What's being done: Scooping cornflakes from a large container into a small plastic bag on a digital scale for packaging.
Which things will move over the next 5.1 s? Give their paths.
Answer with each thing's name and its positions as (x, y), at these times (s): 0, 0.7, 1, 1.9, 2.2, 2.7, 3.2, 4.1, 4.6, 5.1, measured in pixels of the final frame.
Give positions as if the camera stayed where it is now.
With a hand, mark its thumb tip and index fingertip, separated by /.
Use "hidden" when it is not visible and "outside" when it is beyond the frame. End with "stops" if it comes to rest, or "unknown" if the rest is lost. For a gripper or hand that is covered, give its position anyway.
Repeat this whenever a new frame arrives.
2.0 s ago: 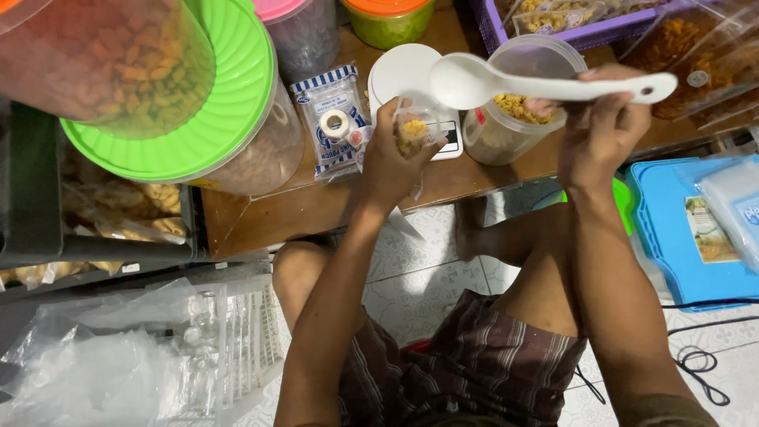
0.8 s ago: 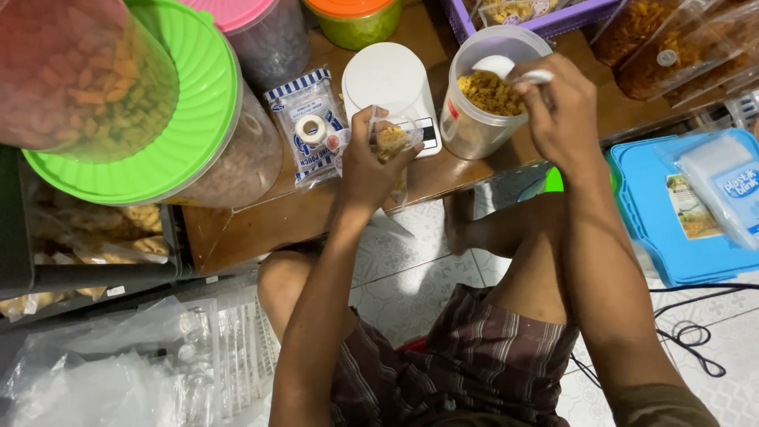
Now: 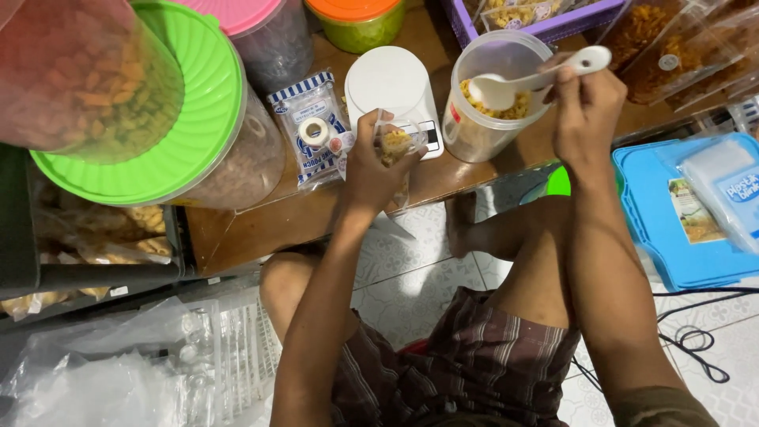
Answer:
white plastic ladle: (536, 79) (529, 78) (536, 82) (553, 75) (560, 70) (503, 70) (464, 105) (569, 57) (532, 94) (550, 78)
small clear bag of cornflakes: (398, 147) (413, 149) (422, 148) (415, 147) (410, 148) (392, 139) (385, 136) (393, 143) (389, 137) (389, 135)
left hand: (424, 152)/(394, 121) (440, 163)/(413, 128) (445, 165)/(419, 128) (438, 161)/(413, 124) (437, 160)/(409, 123) (422, 145)/(380, 105) (420, 136)/(363, 100) (416, 138)/(391, 121) (416, 137)/(377, 103) (416, 138)/(376, 101)
right hand: (565, 67)/(543, 71) (558, 58)/(536, 65) (569, 63)/(540, 70) (611, 37)/(577, 48) (631, 38)/(601, 49) (576, 52)/(553, 57) (526, 119)/(499, 103) (625, 43)/(597, 40) (550, 79)/(529, 87) (602, 40)/(570, 56)

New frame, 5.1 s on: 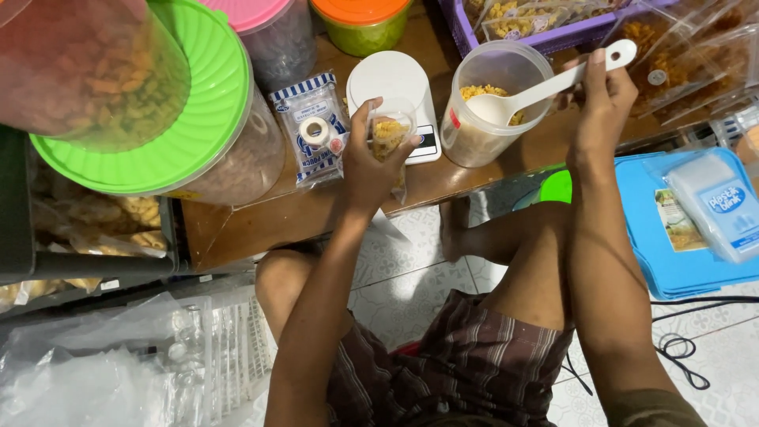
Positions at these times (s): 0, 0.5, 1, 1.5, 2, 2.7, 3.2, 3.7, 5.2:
white plastic ladle: (546, 88) (574, 68) (498, 86) (491, 97) (539, 79) (542, 92) (572, 75) (573, 76) (507, 114)
small clear bag of cornflakes: (390, 136) (392, 137) (395, 137) (392, 136) (395, 138) (395, 139) (394, 138) (398, 139) (405, 139)
left hand: (416, 140)/(378, 103) (417, 142)/(380, 104) (424, 147)/(385, 105) (426, 141)/(382, 101) (423, 143)/(383, 104) (422, 143)/(384, 103) (424, 144)/(384, 104) (425, 146)/(386, 104) (430, 150)/(394, 103)
right hand: (596, 53)/(566, 67) (650, 49)/(621, 55) (569, 77)/(543, 72) (572, 108)/(537, 96) (571, 65)/(553, 69) (579, 61)/(548, 77) (641, 49)/(608, 57) (647, 50)/(612, 61) (576, 124)/(534, 104)

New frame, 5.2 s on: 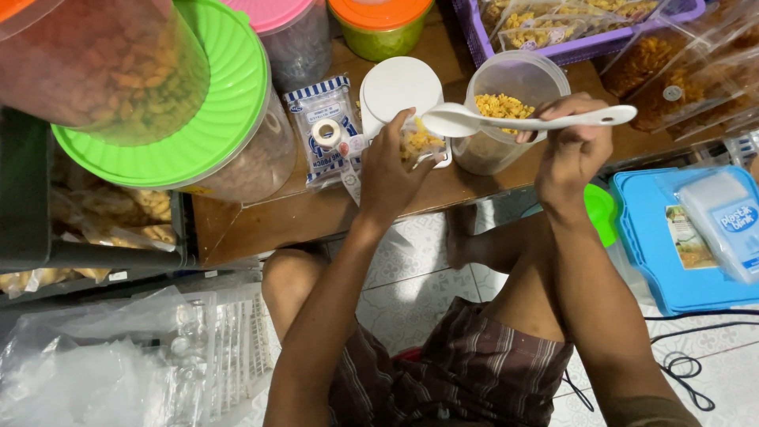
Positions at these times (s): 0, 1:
white plastic ladle: (522, 122) (590, 74)
left hand: (441, 156)/(407, 107) (436, 150)/(390, 121)
right hand: (591, 135)/(549, 114) (650, 69)/(638, 62)

